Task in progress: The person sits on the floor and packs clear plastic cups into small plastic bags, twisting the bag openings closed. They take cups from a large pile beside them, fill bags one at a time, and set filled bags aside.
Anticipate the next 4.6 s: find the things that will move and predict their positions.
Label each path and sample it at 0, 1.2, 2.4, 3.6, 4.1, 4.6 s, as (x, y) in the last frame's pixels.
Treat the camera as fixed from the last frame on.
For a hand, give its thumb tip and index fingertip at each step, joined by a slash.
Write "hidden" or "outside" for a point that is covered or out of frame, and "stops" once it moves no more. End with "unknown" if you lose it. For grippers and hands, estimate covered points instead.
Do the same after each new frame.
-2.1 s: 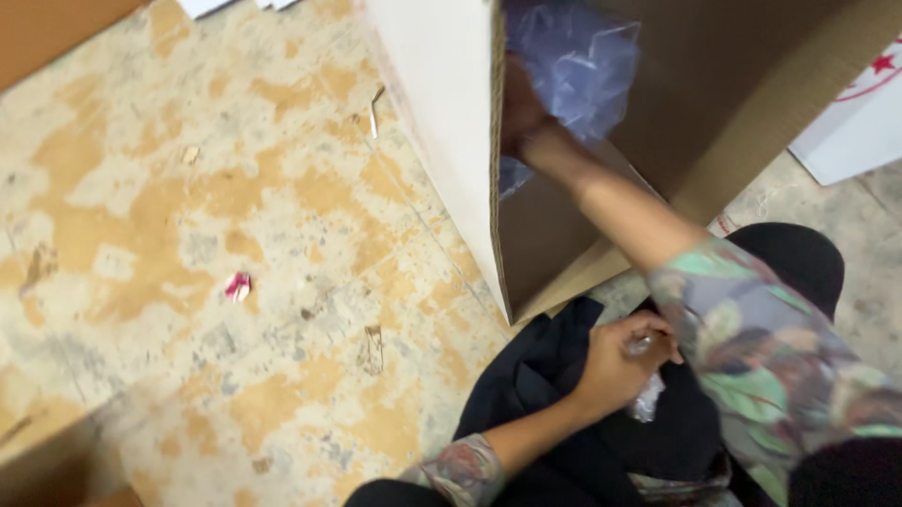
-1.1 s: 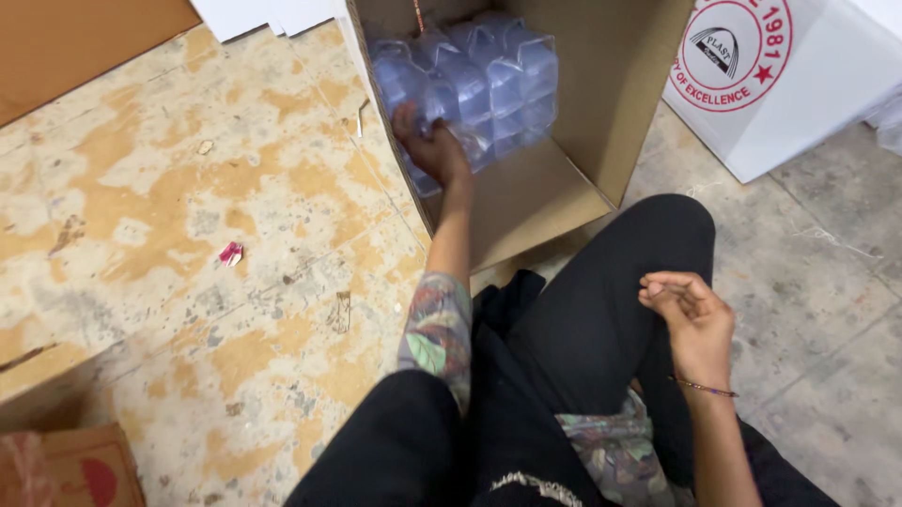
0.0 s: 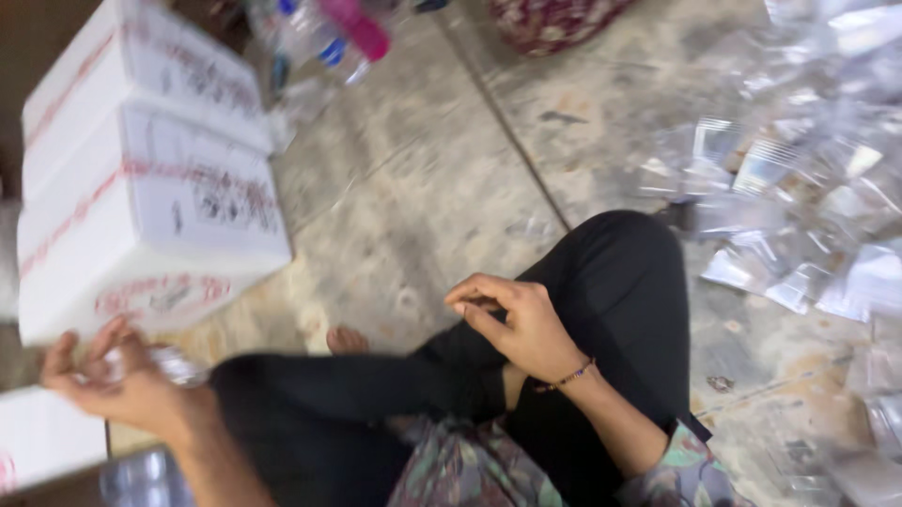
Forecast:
crumpled clear plastic bag: (158, 366) (573, 181) (544, 412) (529, 339) (531, 318) (536, 336)
left hand: (135, 336)/(75, 343) (610, 128)/(617, 111) (608, 407)/(623, 390) (529, 310)/(553, 285) (531, 268)/(551, 255) (533, 299)/(551, 245)
right hand: (465, 306)/(456, 296) (553, 245)/(546, 237) (673, 393)/(664, 370) (618, 252)/(616, 236) (601, 275)/(593, 243) (566, 295)/(572, 284)

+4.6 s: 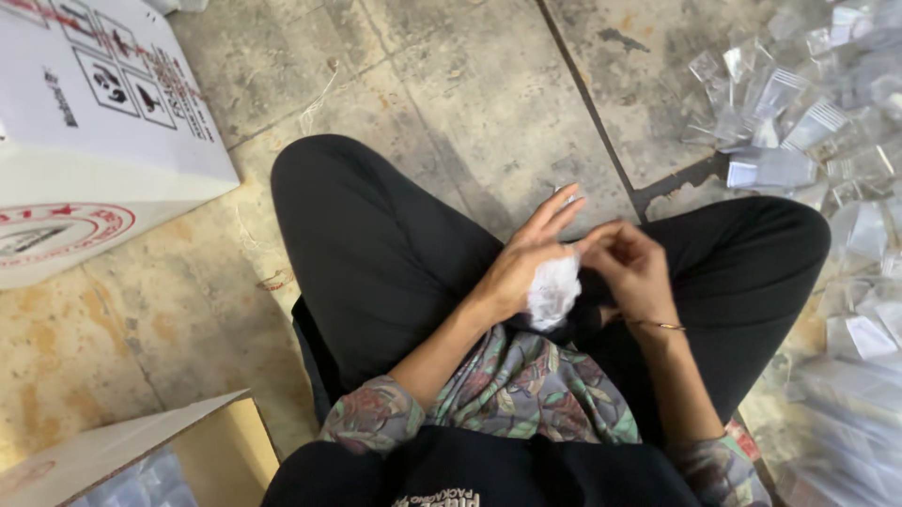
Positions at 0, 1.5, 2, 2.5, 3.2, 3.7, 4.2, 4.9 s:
crumpled clear plastic bag: (552, 290) (681, 378) (720, 403) (772, 414) (671, 420) (691, 430) (711, 448) (719, 456)
left hand: (560, 254)/(571, 195) (692, 369)/(685, 343) (734, 392)/(728, 372) (764, 357)/(757, 343) (729, 394)/(811, 350) (752, 363)/(763, 354) (767, 396)/(756, 387) (741, 400)/(731, 396)
right hand: (584, 248)/(588, 236) (708, 373)/(754, 334) (763, 405)/(769, 382) (852, 484)/(798, 419) (734, 397)/(734, 375) (756, 401)/(755, 399) (763, 413)/(762, 404) (747, 406)/(759, 381)

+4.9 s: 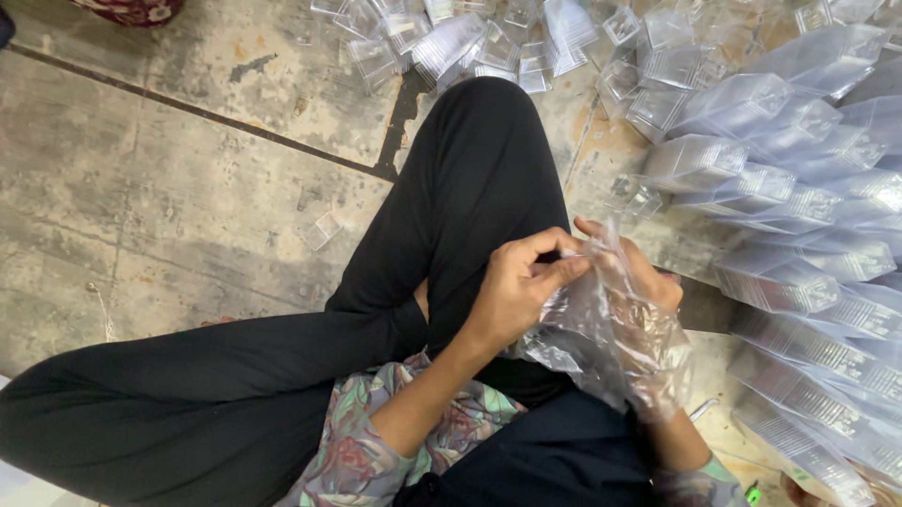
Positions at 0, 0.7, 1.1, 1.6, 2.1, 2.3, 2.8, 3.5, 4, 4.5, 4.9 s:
crumpled clear plastic bag: (609, 327) (601, 307) (594, 280) (590, 303) (581, 311) (593, 315) (568, 304) (594, 309) (573, 313) (581, 318) (609, 293)
left hand: (586, 261)/(586, 260) (587, 260)/(578, 266) (586, 263)/(584, 267) (590, 280)/(588, 286) (579, 264)/(582, 275) (579, 271)/(581, 281) (568, 260)/(573, 268) (585, 244)/(576, 261) (576, 277)/(569, 277) (597, 268)/(597, 280) (628, 232)/(628, 229)
right hand: (594, 261)/(597, 226) (546, 97)/(645, 13) (520, 9)/outside outside (572, 24)/outside (628, 60)/outside outside (619, 218)/(592, 206) (661, 223)/(630, 200) (630, 254)/(628, 252) (690, 236)/(668, 245)

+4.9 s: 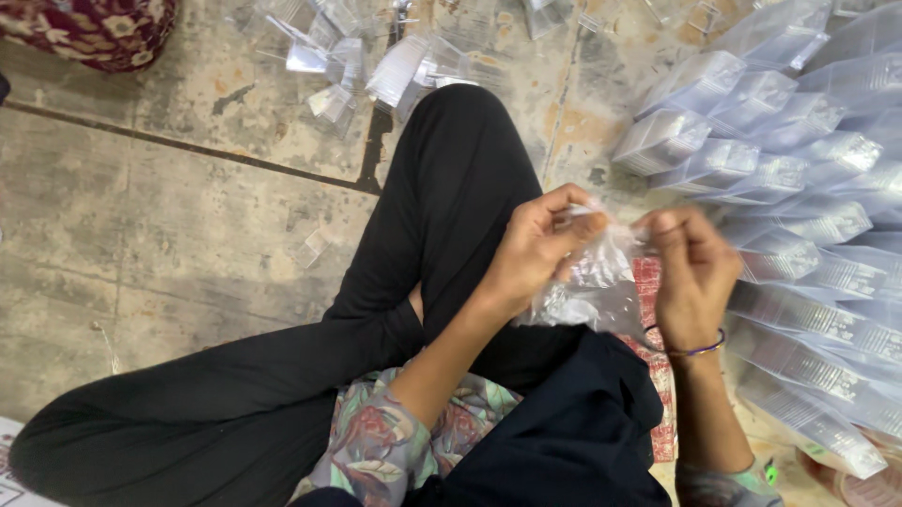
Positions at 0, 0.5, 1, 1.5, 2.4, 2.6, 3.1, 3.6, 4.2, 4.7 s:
crumpled clear plastic bag: (592, 282) (577, 292) (577, 271) (581, 260) (576, 192) (554, 184) (546, 177) (531, 254) (523, 200) (525, 213)
stack of clear square plastic cups: (662, 141) (655, 139) (559, 165) (559, 165) (575, 168) (566, 155) (504, 90) stops
left hand: (602, 218)/(604, 216) (600, 237)/(595, 246) (589, 216)/(604, 217) (584, 218)/(592, 222) (542, 138)/(542, 132) (531, 109)/(534, 100) (508, 105)/(521, 97) (514, 123)/(519, 73) (502, 174)/(507, 178) (506, 178)/(512, 192)
right hand: (665, 216)/(646, 228) (640, 143)/(674, 114) (612, 165)/(634, 135) (660, 205)/(652, 213) (590, 147)/(592, 144) (598, 136)/(598, 133) (564, 100)/(565, 87) (527, 165)/(535, 149) (560, 137)/(556, 139) (561, 146)/(559, 154)

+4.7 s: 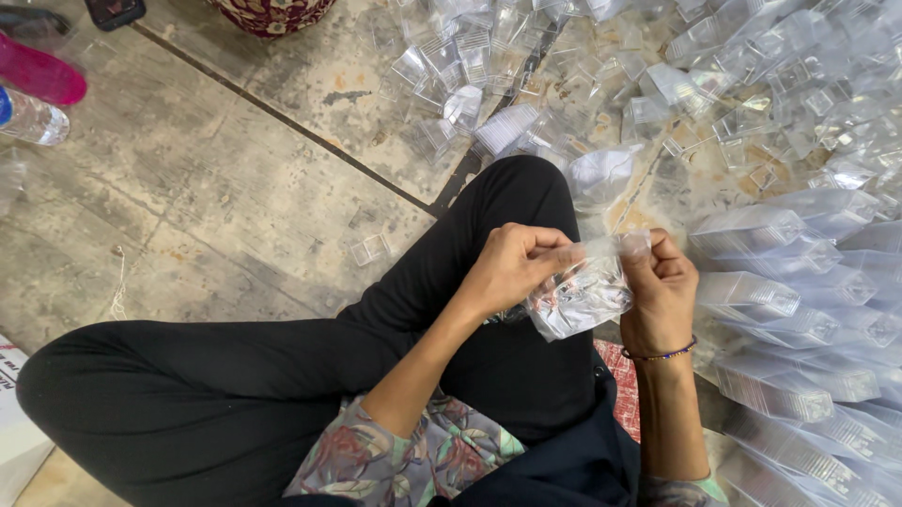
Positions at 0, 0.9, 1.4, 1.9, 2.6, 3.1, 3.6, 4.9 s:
crumpled clear plastic bag: (581, 289) (576, 301) (577, 309) (588, 311) (630, 399) (622, 393) (560, 371) (539, 302)
left hand: (579, 253)/(575, 266) (555, 236)/(572, 283) (567, 273)/(586, 259) (581, 265)/(596, 270) (622, 281)/(607, 287) (615, 294)/(594, 291) (598, 286)/(591, 283) (571, 280)/(569, 236)
right hand: (630, 242)/(626, 249) (636, 262)/(628, 259) (637, 256)/(624, 253) (636, 259)/(623, 252) (639, 286)/(633, 276) (628, 293)/(620, 292) (707, 289)/(687, 279) (596, 275)/(606, 263)

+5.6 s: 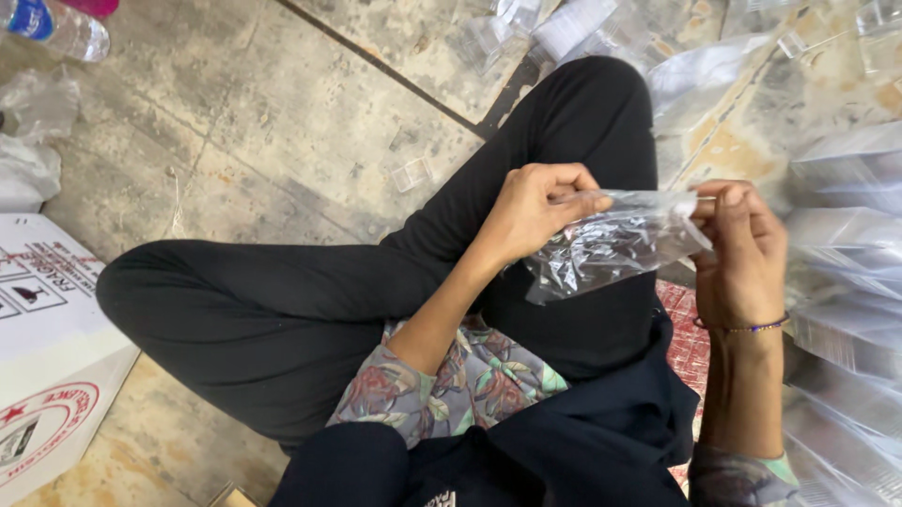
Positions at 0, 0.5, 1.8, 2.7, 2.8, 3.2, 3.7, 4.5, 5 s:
crumpled clear plastic bag: (613, 242) (595, 250) (711, 343) (722, 324) (714, 325) (750, 230) (733, 204) (746, 28) outside
stack of clear square plastic cups: hidden hidden hidden (738, 204) (738, 204) (738, 204) (744, 207) (733, 43) outside
left hand: (604, 202)/(597, 200) (590, 171)/(579, 213) (695, 295)/(699, 296) (728, 283)/(718, 287) (735, 267)/(726, 274) (703, 155)/(704, 153) (702, 178)/(715, 163) (671, 152)/(672, 146) outside
right hand: (724, 201)/(700, 206) (663, 228)/(665, 208) (821, 263)/(793, 265) (830, 276)/(751, 266) (840, 278)/(797, 265) (763, 201)/(759, 210) (665, 209)/(690, 203) (665, 103)/(683, 88) (721, 57)/outside

